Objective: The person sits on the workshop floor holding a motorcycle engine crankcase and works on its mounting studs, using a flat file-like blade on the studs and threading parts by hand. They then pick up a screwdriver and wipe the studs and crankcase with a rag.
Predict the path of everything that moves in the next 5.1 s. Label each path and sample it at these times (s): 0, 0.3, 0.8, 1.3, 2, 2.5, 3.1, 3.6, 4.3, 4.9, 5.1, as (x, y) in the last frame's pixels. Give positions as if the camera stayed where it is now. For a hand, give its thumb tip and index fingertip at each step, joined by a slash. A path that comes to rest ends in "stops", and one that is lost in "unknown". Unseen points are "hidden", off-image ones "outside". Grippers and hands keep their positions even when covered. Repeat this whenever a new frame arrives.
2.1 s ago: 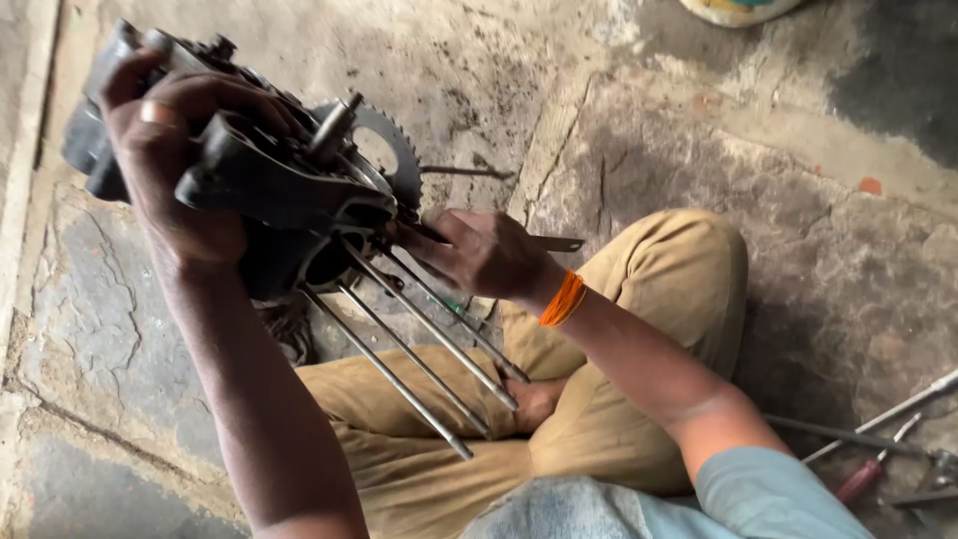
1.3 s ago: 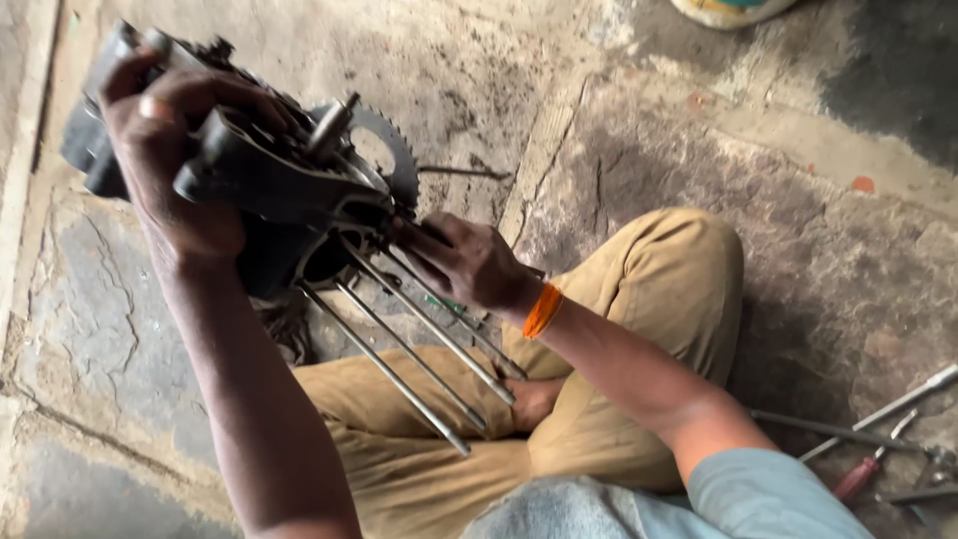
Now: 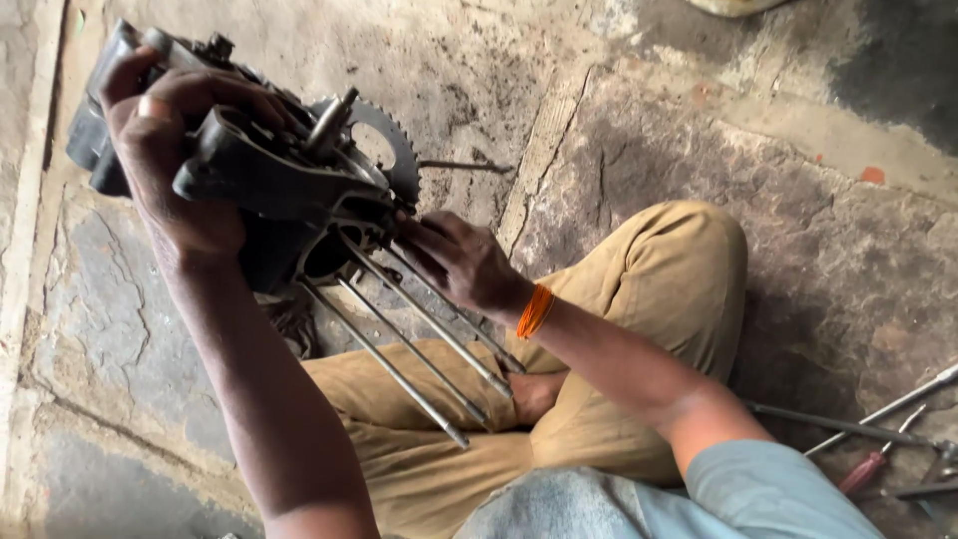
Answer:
black engine crankcase with long studs: (247, 171) (249, 183) (230, 196) (233, 187) (240, 177) (229, 174) (237, 162) (233, 155) (234, 169) (237, 148) (232, 146)
flat dark hacksaw blade: (442, 258) (440, 267) (432, 268) (436, 268) hidden hidden (413, 350) (417, 338) (435, 357) (418, 366) (421, 341)
left hand: (152, 114)/(256, 104) (197, 114)/(264, 106) (162, 121)/(280, 125) (132, 124)/(263, 116) (157, 99)/(272, 100) (179, 98)/(213, 81) (190, 74)/(235, 73) (190, 72)/(217, 59) (179, 88)/(223, 76) (193, 78)/(198, 35) (168, 84)/(170, 25)
right hand: (406, 253)/(398, 217) (411, 260)/(397, 230) (406, 257)/(394, 229) (422, 252)/(398, 229) (408, 272)/(390, 240) (381, 275)/(384, 255) (384, 283)/(386, 263) (382, 283)/(389, 253) (390, 287)/(398, 273) (382, 306)/(383, 282) (387, 281)/(384, 263)

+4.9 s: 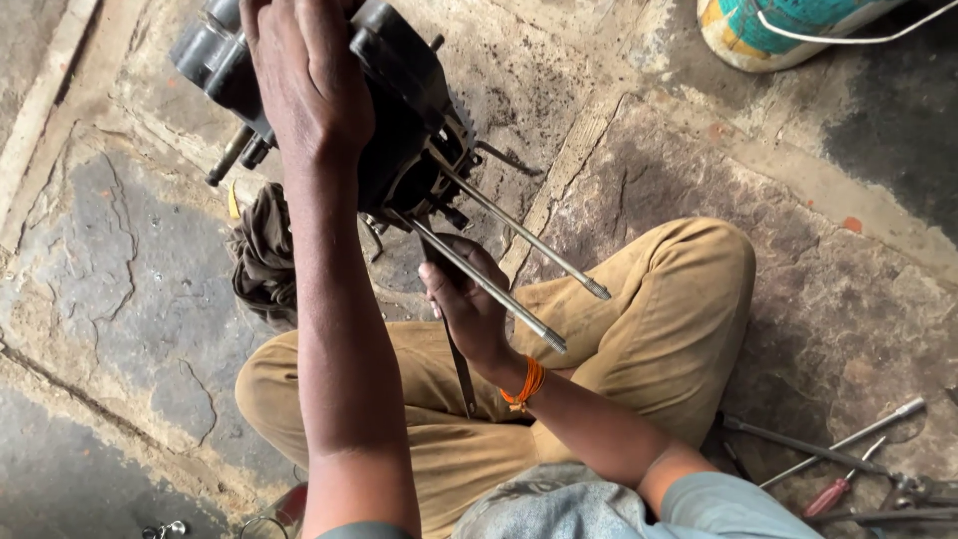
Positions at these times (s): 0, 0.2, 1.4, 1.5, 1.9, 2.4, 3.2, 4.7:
black engine crankcase with long studs: (332, 90) (330, 86) (325, 83) (324, 82) (319, 88) (320, 94) (321, 87) (311, 87)
flat dark hacksaw blade: (451, 332) (455, 310) (454, 303) (449, 295) (455, 298) (452, 299) (453, 317) (444, 321)
left hand: (311, 15)/outside (291, 14)/outside (290, 1)/outside (296, 10)/outside (298, 22)/outside (296, 16)/outside (295, 13)/outside (296, 3)/outside
right hand: (426, 270)/(428, 248) (433, 247)/(429, 231) (421, 273)/(431, 235) (414, 263)/(424, 225) (421, 271)/(427, 238) (418, 274)/(425, 242) (417, 268)/(425, 230) (410, 273)/(420, 232)

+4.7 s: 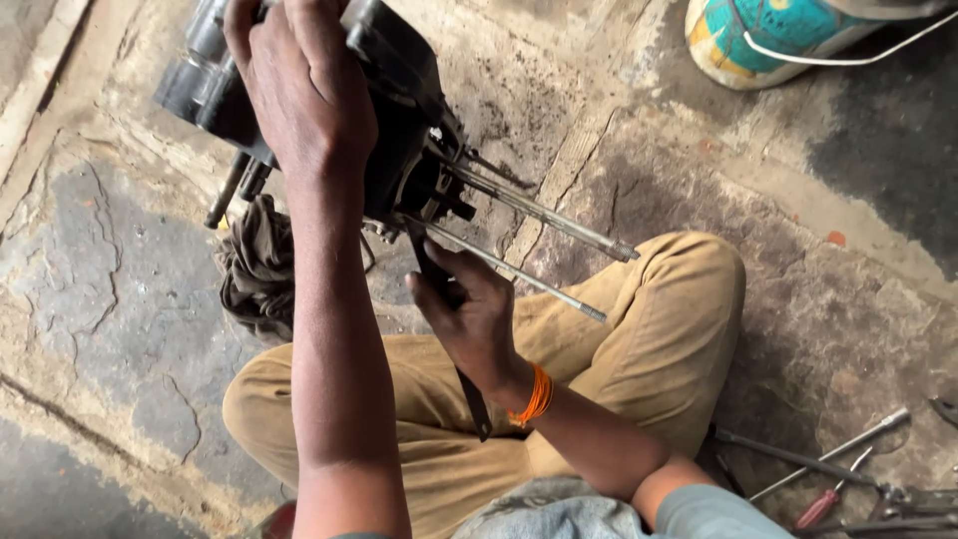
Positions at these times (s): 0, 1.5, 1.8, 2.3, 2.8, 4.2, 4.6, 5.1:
black engine crankcase with long studs: (314, 93) (318, 89) (319, 87) (318, 90) (329, 92) (349, 99) stops
flat dark hacksaw blade: (448, 326) (508, 249) (537, 210) (513, 219) (542, 209) (554, 211) (556, 213) (541, 215)
left hand: (300, 10)/outside (301, 1)/(326, 11) (302, 13)/(328, 4) (301, 28)/outside outside/(320, 2) (471, 211)/(353, 43) (467, 212)/(348, 50) (462, 217)/(338, 40)
right hand: (413, 279)/(423, 238) (506, 261)/(501, 236) (502, 237)/(499, 236) (462, 225)/(463, 222) (467, 222)/(470, 224) (473, 221)/(477, 211) (471, 224)/(471, 213) (469, 222)/(469, 211)

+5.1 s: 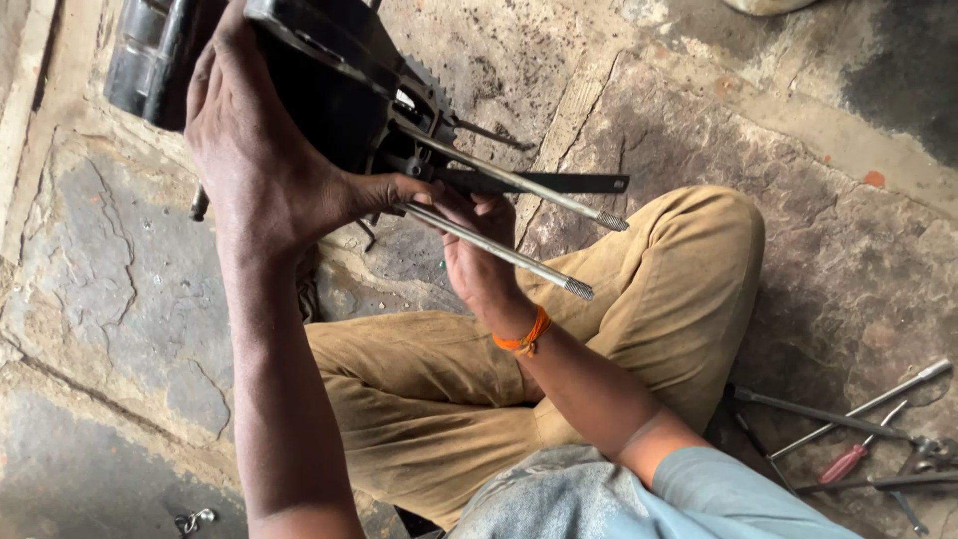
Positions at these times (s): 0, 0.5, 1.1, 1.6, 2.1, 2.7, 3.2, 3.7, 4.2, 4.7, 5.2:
left hand: (420, 195)/(241, 4) (423, 187)/(235, 2) (415, 187)/outside (420, 181)/outside (425, 188)/outside (431, 192)/(263, 1) (423, 195)/(260, 7) (423, 194)/(259, 3) (427, 191)/(261, 1) (421, 185)/(245, 5) (416, 189)/(253, 12)
right hand: (440, 195)/(439, 183) (444, 198)/(446, 187) (443, 201)/(428, 189) (437, 201)/(429, 186) (446, 199)/(435, 188) (433, 200)/(433, 189) (433, 205)/(435, 191) (430, 205)/(432, 198) (424, 205)/(420, 190) (432, 195)/(424, 188) (441, 195)/(439, 178)

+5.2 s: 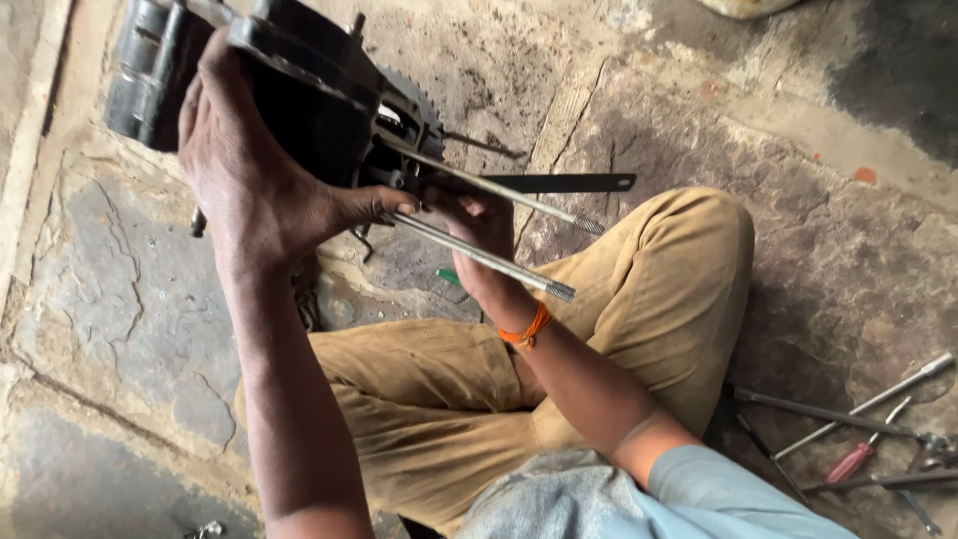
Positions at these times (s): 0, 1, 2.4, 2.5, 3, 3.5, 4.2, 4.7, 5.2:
black engine crankcase with long studs: (262, 99) (257, 92) (256, 121) (256, 115) (260, 110) (257, 121) (279, 105) (268, 113) (262, 102)
flat dark hacksaw blade: (521, 183) (535, 169) (525, 167) (523, 164) (526, 160) (533, 163) (532, 176) (517, 226) (465, 296)
left hand: (402, 200)/(234, 40) (399, 199)/(224, 32) (385, 212)/(227, 91) (385, 210)/(225, 79) (380, 217)/(209, 75) (373, 211)/(215, 81) (425, 205)/(230, 67) (285, 207)/(246, 208) (400, 237)/(399, 235)
right hand: (431, 204)/(430, 187) (431, 194)/(430, 183) (416, 203)/(419, 189) (412, 211)/(419, 193) (427, 189)/(424, 181) (433, 190)/(430, 181) (430, 208)/(429, 196) (421, 235)/(415, 235) (439, 260)/(417, 212)

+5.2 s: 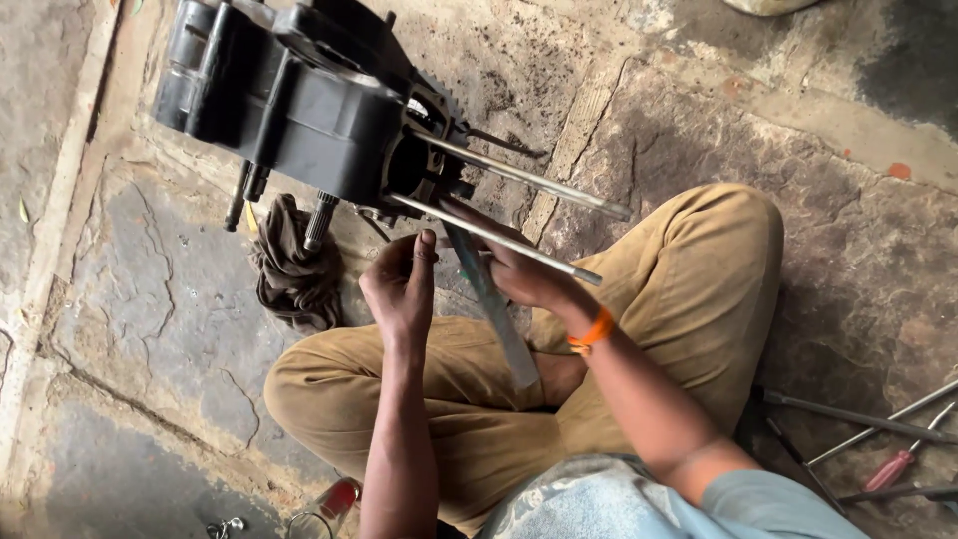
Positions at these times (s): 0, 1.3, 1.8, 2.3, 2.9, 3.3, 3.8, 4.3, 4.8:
flat dark hacksaw blade: (488, 296) (452, 266) (453, 261) (453, 257) (447, 257) (451, 264) (472, 263) (541, 261) (570, 200)
left hand: (427, 235)/(425, 234) (401, 240)/(373, 210) (412, 236)/(374, 206) (401, 245)/(376, 207) (397, 247)/(369, 204) (396, 252)/(370, 207) (394, 250)/(369, 210) (396, 248)/(377, 211) (427, 230)/(371, 210)
right hand: (463, 260)/(443, 211) (438, 270)/(437, 234) (439, 263)/(435, 229) (437, 261)/(433, 225) (433, 261)/(433, 227) (433, 262)/(431, 227) (451, 262)/(453, 252) (507, 238)/(491, 207) (470, 220)/(465, 213)

